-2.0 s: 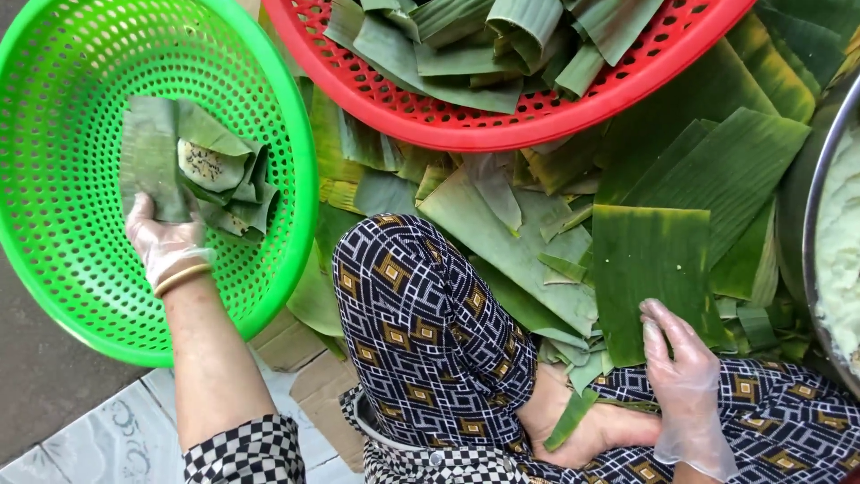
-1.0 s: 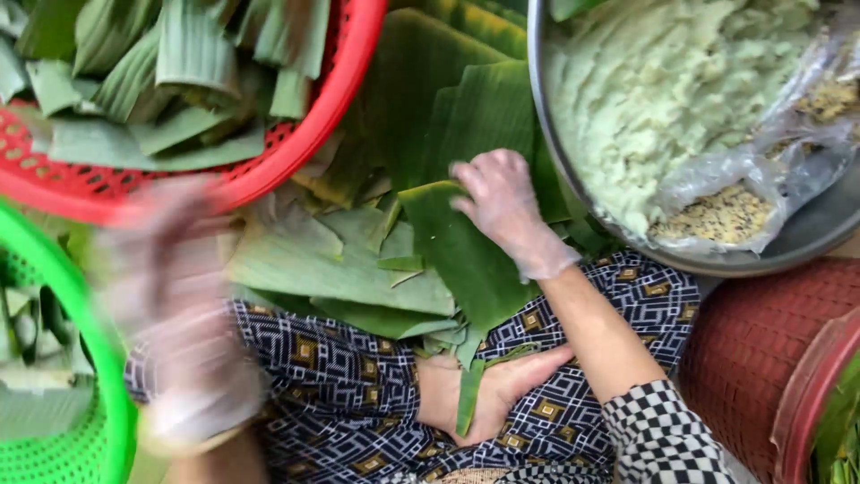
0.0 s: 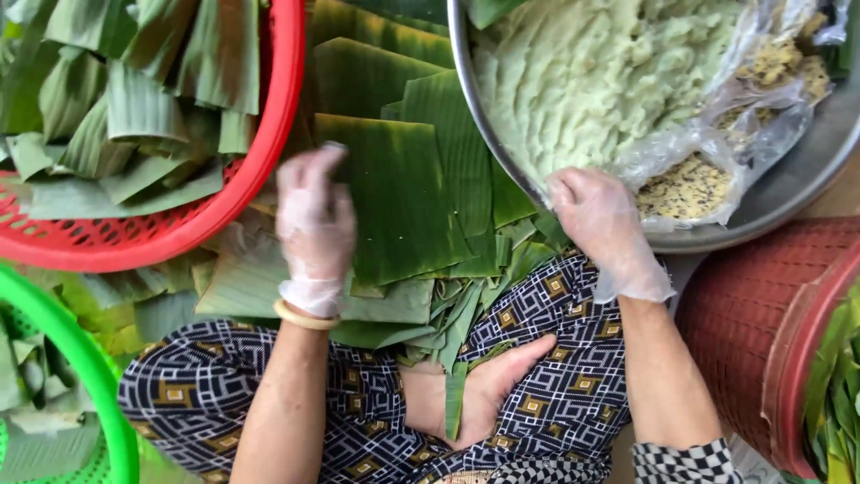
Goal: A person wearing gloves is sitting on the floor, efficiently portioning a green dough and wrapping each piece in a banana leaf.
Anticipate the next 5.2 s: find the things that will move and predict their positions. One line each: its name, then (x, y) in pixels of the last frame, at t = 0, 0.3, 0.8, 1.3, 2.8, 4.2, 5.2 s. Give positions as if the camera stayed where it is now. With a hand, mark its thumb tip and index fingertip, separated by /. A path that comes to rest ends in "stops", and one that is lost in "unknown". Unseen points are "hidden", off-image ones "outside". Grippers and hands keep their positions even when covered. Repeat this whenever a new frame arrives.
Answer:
portion of green dough: hidden (451, 224) (388, 196) (385, 203) (438, 201) (406, 198) hidden
left hand: (344, 196)/(341, 150) (362, 210)/(377, 186) (387, 218)/(387, 185) (370, 229)/(365, 181) (397, 222)/(401, 201) (406, 214)/(399, 198) (360, 195)/(358, 166)
right hand: (552, 186)/(550, 186) (448, 205)/(442, 194) (391, 215)/(387, 172) (560, 106)/(560, 71) (651, 199)/(666, 183) (415, 203)/(413, 196) (357, 204)/(362, 145)

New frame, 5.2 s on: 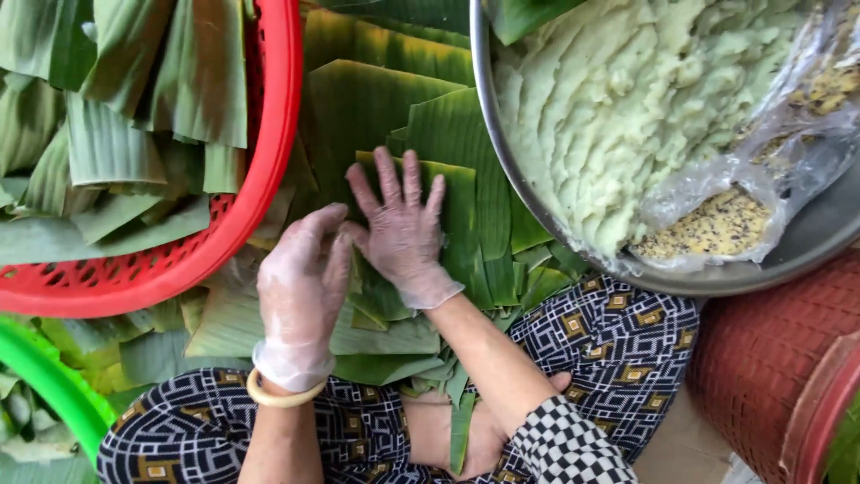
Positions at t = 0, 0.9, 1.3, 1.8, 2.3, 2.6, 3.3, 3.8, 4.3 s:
banana leaf with yellow edge: (417, 229) (389, 215) (391, 213) (396, 221) (391, 217) (404, 221) (413, 259) (410, 269) (405, 243)
portion of green dough: hidden (406, 226) (387, 233) (377, 242) (382, 249) (382, 249) (382, 249) (382, 249) (398, 276)
left hand: (347, 244)/(344, 211) (325, 217)/(316, 197) (328, 211)/(314, 194) (340, 216)/(324, 196) (336, 209)/(318, 191) (338, 214)/(321, 195) (332, 234)/(332, 229) (360, 247)/(365, 257) (412, 319)/(405, 302)
right hand: (346, 229)/(351, 168) (329, 193)/(341, 137) (337, 164)/(353, 103) (343, 189)/(351, 125) (357, 223)/(358, 160) (349, 227)/(351, 176) (409, 192)/(411, 192) (363, 211)/(344, 159) (347, 229)/(332, 175)

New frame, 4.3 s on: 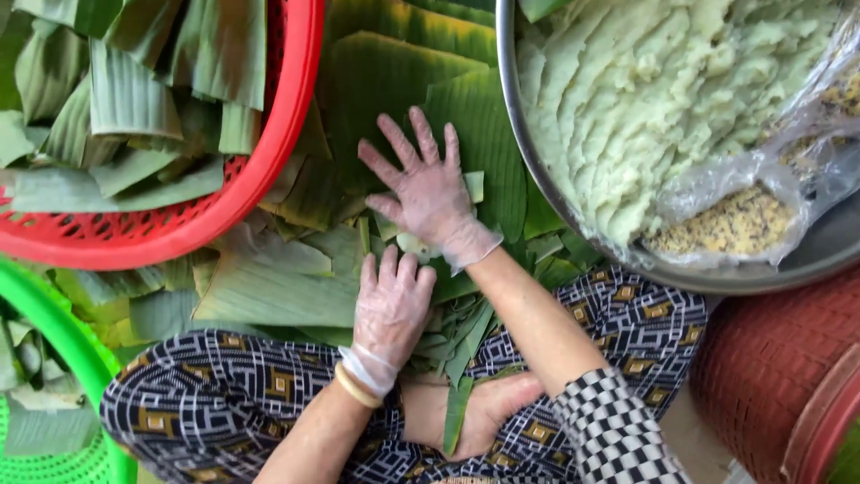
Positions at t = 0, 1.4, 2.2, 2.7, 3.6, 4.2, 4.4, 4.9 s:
banana leaf with yellow edge: (423, 222) (440, 225) (424, 193) (420, 197) (427, 204) (431, 205) (434, 205) (437, 214)
left hand: (427, 293)/(422, 275) (475, 218)/(475, 168) (365, 189)/(360, 159) (366, 189)/(365, 168) (361, 195)/(366, 175) (370, 195)/(369, 177) (369, 193)/(368, 175) (370, 178)/(371, 170)
right hand: (368, 201)/(357, 144) (495, 225)/(491, 196) (392, 123)/(405, 64) (376, 134)/(401, 80) (420, 167)/(435, 118) (388, 152)/(395, 101) (384, 154)/(391, 100) (375, 180)/(384, 131)

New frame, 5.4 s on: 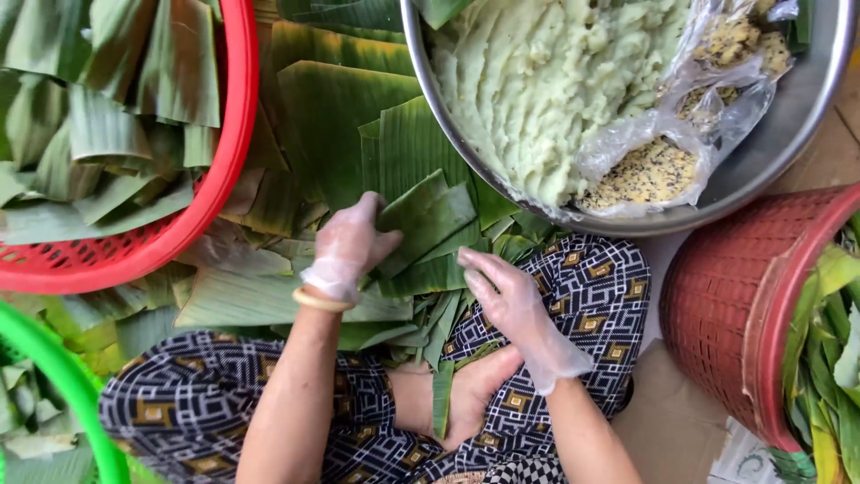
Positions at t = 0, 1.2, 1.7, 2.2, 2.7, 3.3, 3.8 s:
banana leaf with yellow edge: (422, 225) outside (25, 424) stops
green banana leaf piece: (421, 159) (421, 159) (421, 159) (410, 192) (389, 222) (372, 203) (380, 209)
left hand: (395, 239)/(379, 216) outside (371, 183)/(332, 129) (387, 198)/(371, 182) (372, 209)/(366, 194) (323, 173)/(312, 156) (328, 195)/(326, 172)
right hand: (470, 277)/(458, 253) (441, 246)/(436, 221) (434, 196)/(455, 156) (433, 199)/(448, 157) (425, 177)/(417, 152) (499, 87)/(514, 59) (519, 145)/(524, 151)

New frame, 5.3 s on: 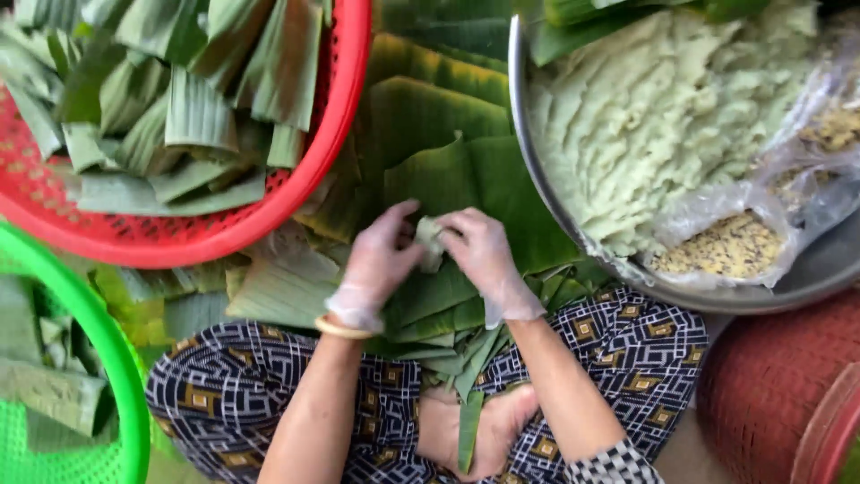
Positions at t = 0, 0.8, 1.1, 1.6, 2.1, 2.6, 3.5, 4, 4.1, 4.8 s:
portion of green dough: (430, 242) (439, 223) (433, 218) (442, 210) (459, 217) (459, 217) (441, 217) (428, 215) (428, 215) (422, 223)
left hand: (420, 251)/(419, 208) (432, 239)/(427, 217) (426, 245)/(426, 205) (433, 220)/(427, 207) (431, 228)/(429, 189) (421, 220)/(430, 205) (429, 211)/(427, 203) (402, 231)/(402, 194) (369, 235)/(365, 196) (368, 217)/(382, 198)
right hand: (442, 238)/(436, 221) (463, 201)/(469, 151) (445, 216)/(439, 202) (451, 224)/(445, 202) (708, 243)/(722, 218) (768, 233)/(768, 214) (448, 209)/(445, 194) (453, 196)/(448, 162) (418, 196)/(421, 138) (431, 192)/(451, 137)

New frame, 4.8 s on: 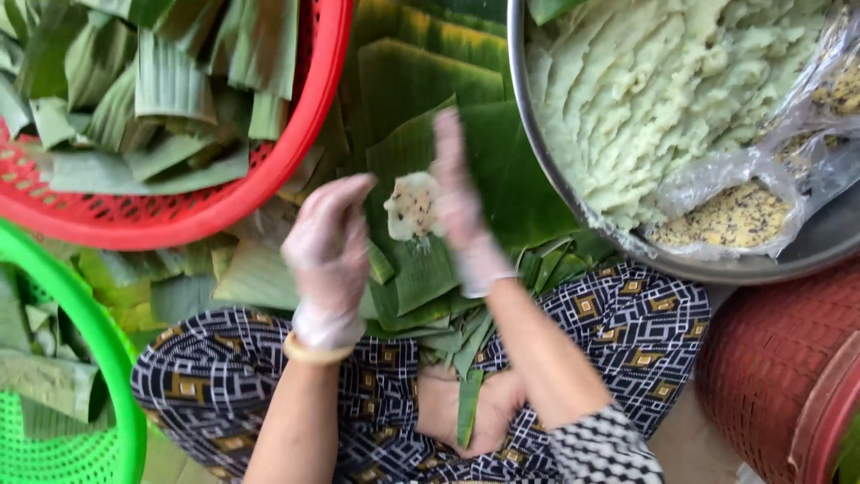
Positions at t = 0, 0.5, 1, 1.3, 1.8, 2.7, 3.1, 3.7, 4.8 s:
green banana leaf piece: (419, 208) (419, 208) (438, 164) (428, 173) (428, 173) (428, 173) (437, 170) (437, 174) (432, 176)
portion of green dough: (414, 206) (430, 192) (446, 178) (423, 179) (403, 199) (424, 169) (414, 169) (433, 180) (433, 180)
left hand: (357, 199)/(372, 178) (464, 194)/(460, 142) (462, 139)/(469, 99) (318, 276)/(322, 271) (378, 220)/(379, 210) (379, 188)/(376, 166) (388, 204)/(372, 197) (394, 215)/(384, 207) (395, 210)/(383, 205)
right hand: (422, 173)/(443, 114) (527, 184)/(523, 141) (493, 202)/(495, 153) (460, 185)/(473, 137) (362, 155)/(379, 95) (445, 156)/(445, 123) (398, 167)/(410, 101) (590, 216)/(592, 206) (457, 194)/(457, 161)

